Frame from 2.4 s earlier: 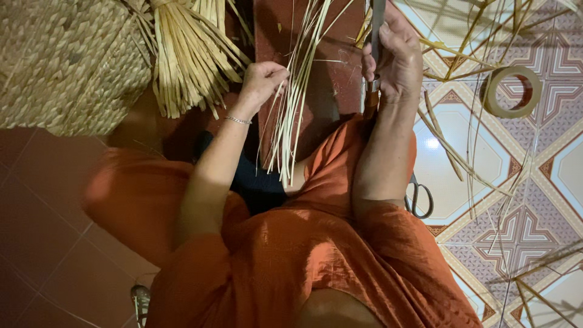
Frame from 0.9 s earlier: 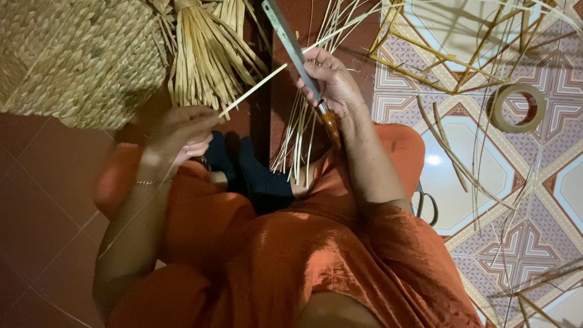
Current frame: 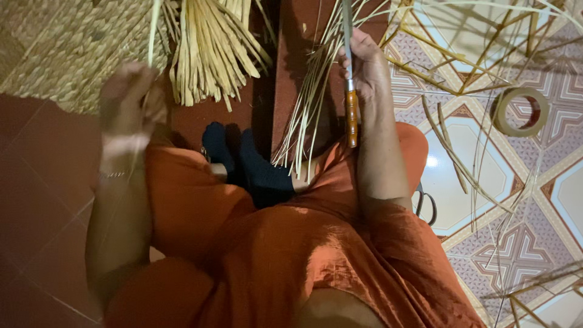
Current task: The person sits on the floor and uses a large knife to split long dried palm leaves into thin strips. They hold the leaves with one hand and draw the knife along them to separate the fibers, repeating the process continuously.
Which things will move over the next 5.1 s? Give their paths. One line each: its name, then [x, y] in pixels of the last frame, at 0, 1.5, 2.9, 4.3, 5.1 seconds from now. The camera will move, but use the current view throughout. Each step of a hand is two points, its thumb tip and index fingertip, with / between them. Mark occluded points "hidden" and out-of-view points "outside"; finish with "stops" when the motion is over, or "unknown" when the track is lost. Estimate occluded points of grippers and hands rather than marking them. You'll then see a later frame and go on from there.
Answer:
large knife with wooden handle: [349, 59] [350, 71] [366, 55] [369, 59] [365, 60]
thin pale leaf strip: [152, 41] [229, 73] stops
thin pale leaf strip: hidden [308, 74] [267, 74] [220, 62] [220, 62]
left hand: [149, 72]/[158, 77] [307, 78]/[305, 76] [223, 86]/[217, 96] [281, 82]/[278, 87] [291, 87]/[291, 97]
right hand: [353, 35]/[347, 29] [354, 41]/[345, 36] [375, 32]/[379, 9] [378, 29]/[377, 29] [372, 29]/[370, 28]

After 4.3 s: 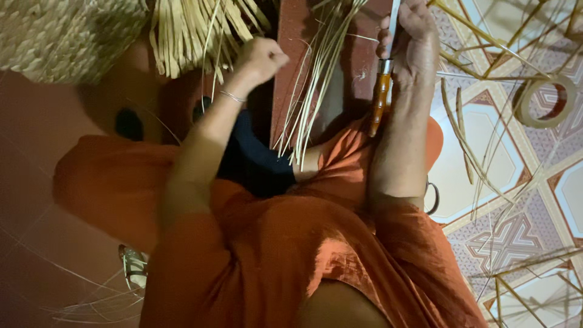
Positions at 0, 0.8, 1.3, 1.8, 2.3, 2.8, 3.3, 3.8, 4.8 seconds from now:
large knife with wooden handle: [390, 41] [386, 44] [386, 42] [384, 40] [325, 57] [379, 52] [290, 88] [306, 77] [369, 58]
long pale leaf strip: hidden [287, 90] [261, 91] [119, 105] [256, 42] [312, 61] [307, 64] [332, 54] [327, 70]
left hand: [283, 58]/[279, 65] [294, 67]/[294, 79] [251, 108]/[248, 116] [116, 124]/[103, 133] [255, 49]/[259, 54] [266, 90]/[270, 91] [275, 89]/[276, 93] [283, 94]/[282, 90] [265, 107]/[267, 98]
right hand: [405, 5]/[404, 4] [399, 5]/[396, 4] [400, 5]/outside [394, 6]/outside [333, 67]/[323, 19] [385, 37]/[387, 19] [303, 93]/[296, 77] [321, 83]/[319, 69] [383, 60]/[388, 46]

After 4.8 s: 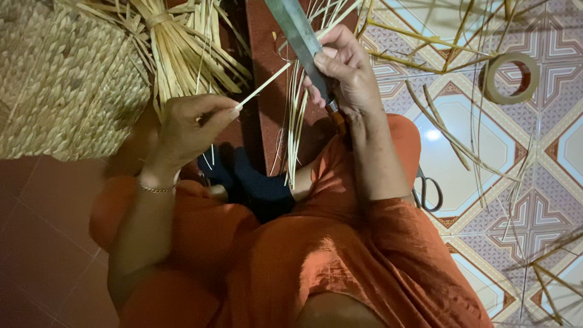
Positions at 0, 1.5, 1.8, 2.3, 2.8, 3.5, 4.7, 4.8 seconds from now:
large knife with wooden handle: [310, 56] [298, 56] [297, 55] [308, 45] [314, 46] [303, 51] [295, 56] [287, 58]
long pale leaf strip: [278, 73] [273, 72] [272, 72] [277, 70] [268, 61] [270, 68] [263, 72] [255, 70]
left hand: [235, 112]/[236, 105] [234, 104]/[238, 96] [232, 104]/[240, 100] [233, 106]/[238, 98] [212, 100]/[220, 86] [231, 98]/[230, 96] [238, 93]/[241, 92] [237, 90]/[238, 89]
right hand: [320, 55]/[323, 44] [308, 59]/[310, 45] [308, 58]/[311, 47] [316, 51]/[319, 39] [320, 48]/[322, 33] [312, 57]/[310, 40] [305, 64]/[304, 48] [299, 65]/[296, 50]

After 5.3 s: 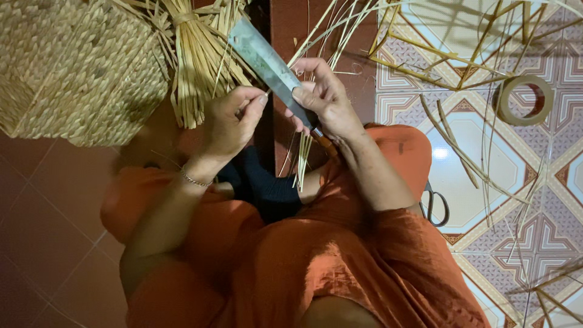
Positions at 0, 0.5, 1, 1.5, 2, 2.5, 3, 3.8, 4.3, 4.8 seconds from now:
large knife with wooden handle: [281, 84] [288, 81] [383, 56] [276, 94] [293, 73] [270, 96] [299, 57] [339, 38] [331, 36] [351, 41]
long pale leaf strip: [296, 58] [300, 58] [276, 50] [300, 66] [275, 99] [306, 71] [335, 41] [293, 63] [292, 55] [297, 59]
left hand: [263, 98]/[261, 97] [259, 92]/[256, 92] [245, 91]/[249, 92] [267, 95]/[267, 104] [267, 112]/[274, 113] [269, 111]/[271, 119] [266, 98]/[273, 92] [243, 83]/[250, 84] [244, 78]/[249, 65] [251, 76]/[253, 74]
right hand: [294, 88]/[294, 66] [303, 84]/[299, 71] [386, 33]/[392, 16] [293, 98]/[282, 79] [308, 86]/[303, 66] [293, 99]/[291, 93] [323, 70]/[322, 56] [353, 45]/[358, 31] [343, 44]/[350, 32] [362, 48]/[367, 36]

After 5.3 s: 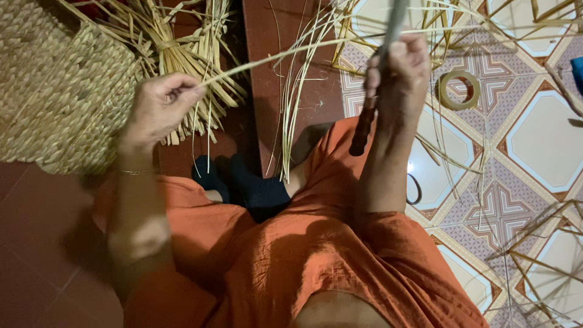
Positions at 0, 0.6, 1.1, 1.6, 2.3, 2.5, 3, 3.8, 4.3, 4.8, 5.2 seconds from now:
large knife with wooden handle: [384, 59] [308, 96] [292, 106] [299, 98] [345, 101] [341, 99] [343, 94] [326, 86] [254, 98] [233, 125] [231, 118]
long pale leaf strip: [278, 56] outside [357, 6] hidden hidden hidden hidden hidden hidden hidden hidden
long pale leaf strip: hidden hidden hidden hidden [269, 141] [265, 153] [234, 98] [184, 89] [264, 65] [254, 84] [256, 83]
left hand: [201, 89]/[203, 91] [211, 31]/[212, 26] [340, 3]/[338, 5] outside [272, 129]/[267, 137] [267, 133]/[266, 134] [213, 133]/[216, 132] [183, 104]/[184, 104] [229, 115]/[233, 113] [229, 130]/[228, 126] [233, 135]/[231, 133]
right hand: [393, 42]/[394, 41] [313, 99]/[303, 84] [296, 99]/[290, 90] [305, 89]/[297, 80] [354, 76]/[347, 59] [349, 77]/[342, 60] [349, 77]/[343, 61] [326, 84]/[319, 69] [259, 97]/[249, 79] [250, 124]/[244, 110] [248, 122]/[244, 113]

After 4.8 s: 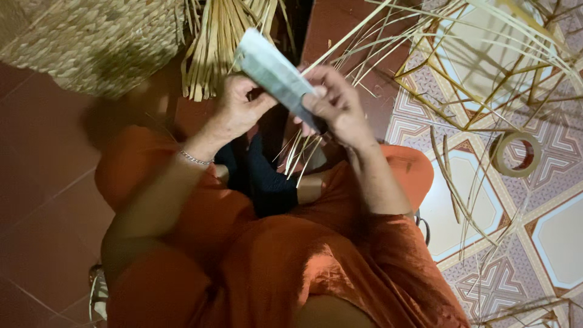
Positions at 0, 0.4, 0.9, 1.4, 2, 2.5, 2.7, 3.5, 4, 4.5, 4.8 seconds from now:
large knife with wooden handle: [290, 89] [291, 82] [289, 87] [320, 67] [277, 98] [316, 66] [309, 68] [332, 63] [286, 90] [287, 91] [280, 94]
long pale leaf strip: [328, 53] [329, 53] [328, 57] [347, 50] [324, 69] [350, 58] [343, 58] [363, 57] [330, 65] [331, 66] [324, 72]
left hand: [281, 93]/[282, 89] [282, 100]/[281, 98] [282, 104]/[279, 105] [280, 116]/[281, 115] [276, 102]/[279, 104] [279, 108]/[283, 108] [276, 108]/[280, 104] [272, 104]/[275, 105] [281, 99]/[278, 112] [281, 102]/[285, 102] [282, 106]/[284, 108]
right hand: [309, 94]/[306, 78] [307, 91]/[305, 80] [307, 93]/[306, 79] [327, 77]/[331, 66] [295, 103]/[296, 89] [330, 82]/[336, 70] [324, 84]/[331, 74] [345, 78]/[353, 64] [308, 95]/[307, 82] [306, 97]/[306, 77] [299, 100]/[298, 91]

